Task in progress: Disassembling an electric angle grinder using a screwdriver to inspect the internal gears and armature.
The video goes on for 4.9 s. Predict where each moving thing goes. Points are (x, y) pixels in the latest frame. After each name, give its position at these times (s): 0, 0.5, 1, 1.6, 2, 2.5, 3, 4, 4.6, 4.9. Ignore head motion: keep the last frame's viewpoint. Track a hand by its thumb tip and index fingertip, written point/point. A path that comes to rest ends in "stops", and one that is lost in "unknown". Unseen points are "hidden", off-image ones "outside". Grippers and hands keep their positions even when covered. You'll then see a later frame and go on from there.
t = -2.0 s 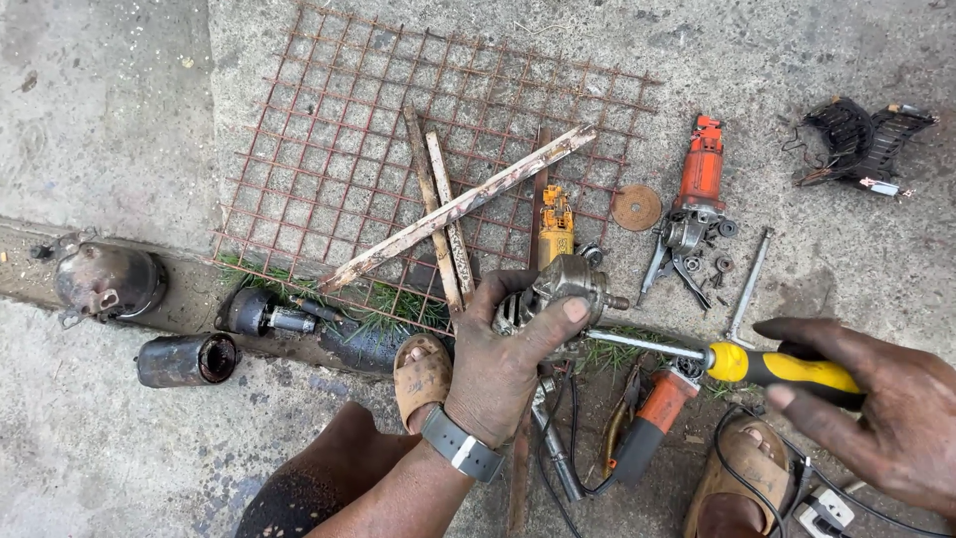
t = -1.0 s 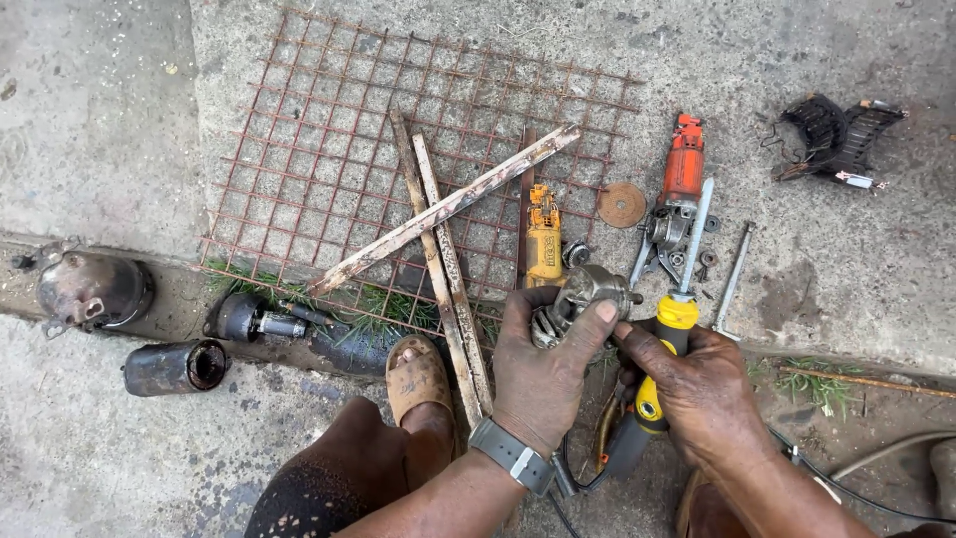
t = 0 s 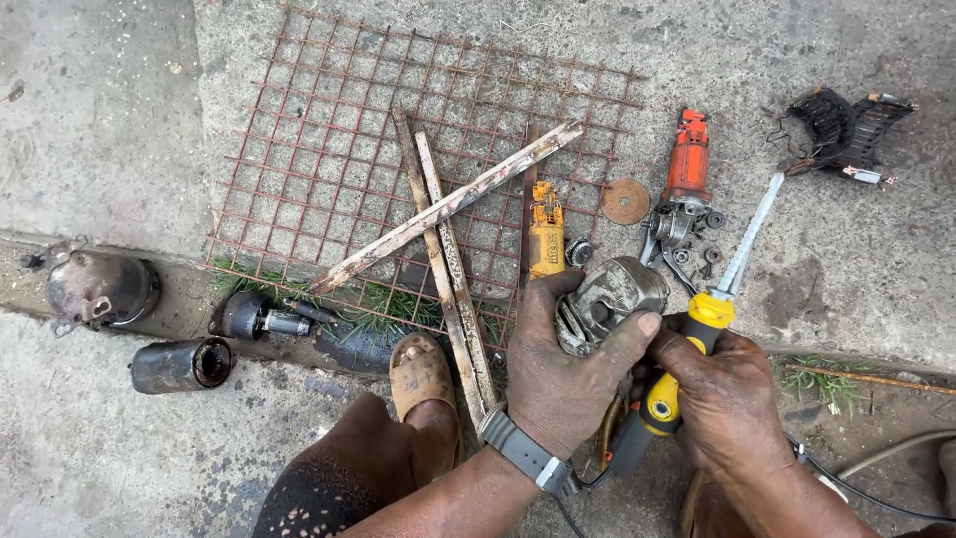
metal angle grinder gear head with armature: (614, 302) (616, 299) (609, 299) (612, 297) (611, 301) (606, 300) (607, 301) (533, 297) (561, 285) (546, 263)
yellow and black screwdriver: (707, 317) (711, 312) (705, 318) (705, 320) (704, 320) (697, 322) (702, 323) (758, 294) (802, 229) (783, 313)
left hand: (644, 328)/(581, 284) (647, 327)/(588, 283) (634, 321)/(583, 287) (633, 320)/(584, 284) (631, 323)/(583, 289) (627, 324)/(580, 287) (626, 321)/(581, 289) (509, 282)/(526, 278) (535, 262)/(553, 264) (509, 233)/(538, 228)
right hand: (659, 336)/(656, 337) (661, 339)/(657, 333) (649, 334)/(654, 339) (649, 344)/(650, 332) (656, 338)/(648, 331) (644, 338)/(642, 338) (644, 346)/(648, 334) (735, 319)/(725, 309) (790, 275)/(803, 237) (812, 388)/(829, 317)

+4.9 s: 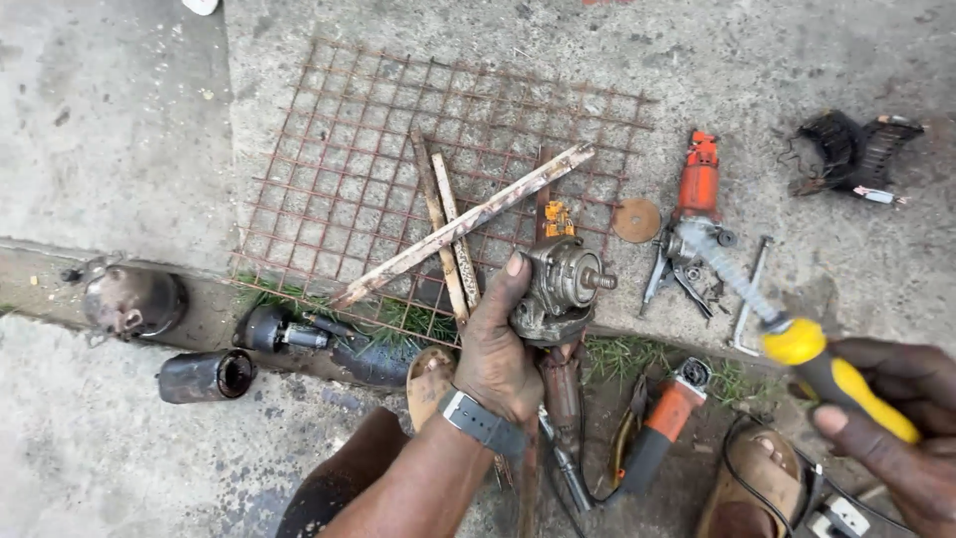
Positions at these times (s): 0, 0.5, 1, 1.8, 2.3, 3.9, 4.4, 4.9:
metal angle grinder gear head with armature: (556, 293) (545, 326) (559, 334) (568, 331) (572, 329) (518, 273) (519, 280) (463, 280)
yellow and black screwdriver: (798, 345) (751, 393) (734, 428) (735, 439) (744, 418) hidden hidden hidden
left hand: (519, 263)/(548, 258) (496, 287)/(555, 279) (538, 323)/(555, 299) (558, 337)/(562, 299) (578, 337)/(564, 305) (486, 260)/(494, 252) (482, 268)/(505, 249) (422, 262)/(455, 235)
right hand: (829, 425)/(846, 351) (792, 462)/(803, 400) (773, 494)/(772, 426) (802, 501)/(770, 435) (785, 454)/(785, 425) outside unknown

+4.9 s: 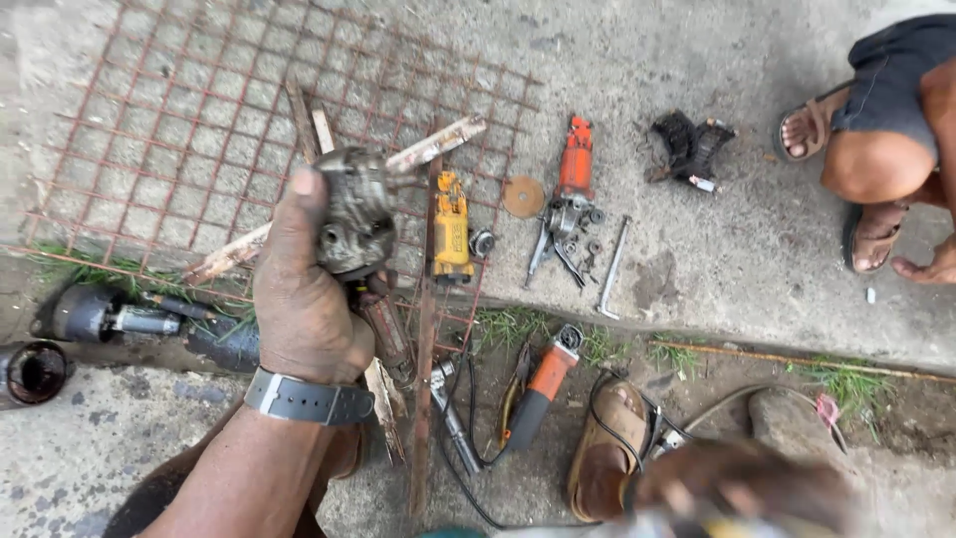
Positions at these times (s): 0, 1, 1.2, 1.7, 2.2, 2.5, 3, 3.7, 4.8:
metal angle grinder gear head with armature: (354, 214) (292, 179) (366, 212) (452, 231) (476, 221) (480, 222) (483, 232) stops
yellow and black screwdriver: hidden (483, 256) (571, 225) (613, 309) (624, 312) (631, 316) (628, 322) (622, 326) (625, 329)
left hand: (303, 185)/(341, 165) (220, 156)/(275, 150) (314, 168)/(350, 189) (421, 192)/(444, 195) (455, 189)/(460, 194) (452, 191)/(453, 193) (468, 205)/(476, 200) (468, 214)/(471, 206) (476, 228)/(460, 205)
right hand: (758, 530)/(745, 496) (470, 255)/(475, 267) (558, 249)/(571, 240) (653, 361)/(650, 316) (661, 361)/(661, 317) (668, 362)/(667, 319) (669, 366)/(669, 321) (669, 369)/(656, 329) (672, 371)/(663, 334)

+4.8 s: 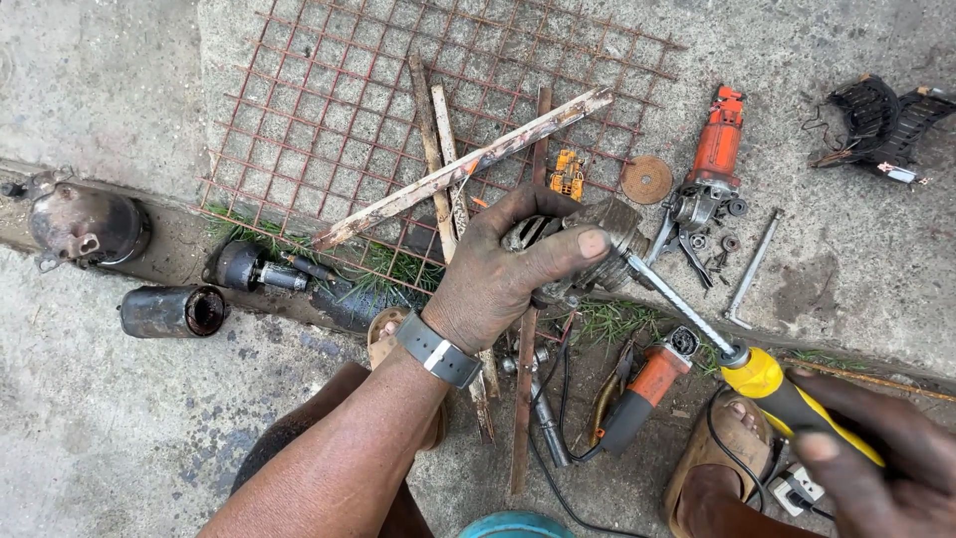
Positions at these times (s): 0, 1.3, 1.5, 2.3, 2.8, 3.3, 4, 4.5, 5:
metal angle grinder gear head with armature: (595, 251) (583, 251) (584, 250) (584, 252) (583, 250) (586, 253) (590, 268) (594, 275) (601, 280)
yellow and black screwdriver: (757, 375) (734, 351) (737, 351) (732, 345) (732, 346) (739, 345) (731, 359) (726, 367) (731, 375)
left hand: (589, 252)/(574, 217) (597, 250)/(565, 234) (596, 253)/(567, 233) (597, 248)/(566, 232) (594, 253)/(569, 231) (596, 254)/(573, 229) (607, 263)/(575, 243) (612, 279)/(584, 251) (623, 282)/(588, 255)
right hand: (817, 440)/(811, 391) (763, 391)/(761, 355) (741, 397)/(775, 350) (753, 385)/(765, 344) (735, 401)/(771, 353) (742, 387)/(778, 337) (715, 398)/(752, 354) (713, 395)/(728, 373) (701, 399)/(734, 360)

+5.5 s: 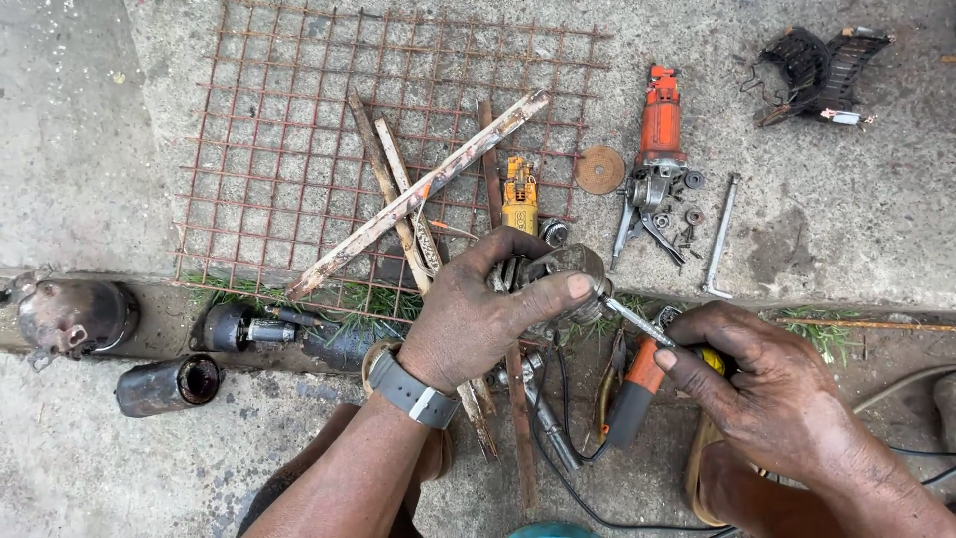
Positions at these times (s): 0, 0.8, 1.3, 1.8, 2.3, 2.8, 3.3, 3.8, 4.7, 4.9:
metal angle grinder gear head with armature: (560, 288) (569, 296) (569, 303) (571, 302) (585, 316) (579, 323) (580, 359) (575, 391) (589, 381) (584, 385)
yellow and black screwdriver: (699, 359) (662, 349) (650, 351) (675, 356) (692, 342) (691, 350) (676, 400) (687, 426) (705, 419) (699, 414)
left hand: (578, 294)/(545, 266) (591, 313)/(554, 274) (591, 319)/(553, 279) (587, 300)/(553, 287) (613, 321)/(559, 301) (604, 329)/(555, 310) (607, 368)/(561, 349) (599, 395)/(565, 381) stops
right hand: (671, 367)/(676, 350) (656, 368)/(667, 359) (646, 373)/(653, 360) (644, 355)/(647, 336) (639, 340)/(652, 332) (636, 352)/(641, 333) (638, 384)/(644, 379) (643, 417)/(643, 399) (647, 408)/(645, 382) (639, 409)/(648, 394)

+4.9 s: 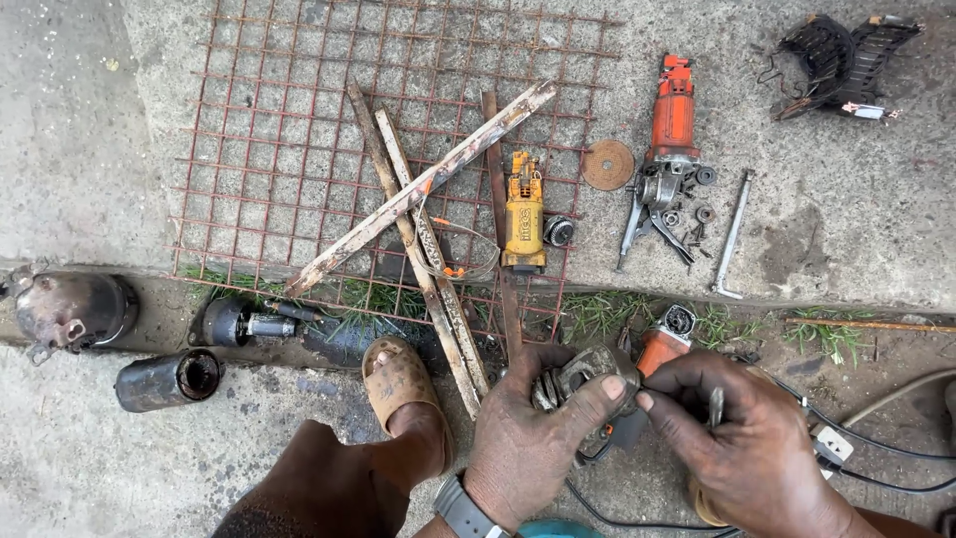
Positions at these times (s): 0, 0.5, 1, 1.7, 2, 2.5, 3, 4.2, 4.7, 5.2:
right hand: (650, 408)/(660, 394) (649, 410)/(651, 382) (658, 413)/(652, 394) (650, 413)/(650, 386) (651, 417)/(652, 393) (656, 408)/(657, 388) (655, 411)/(658, 400) (655, 408)/(657, 386) (657, 413)/(653, 373) (663, 409)/(658, 387)

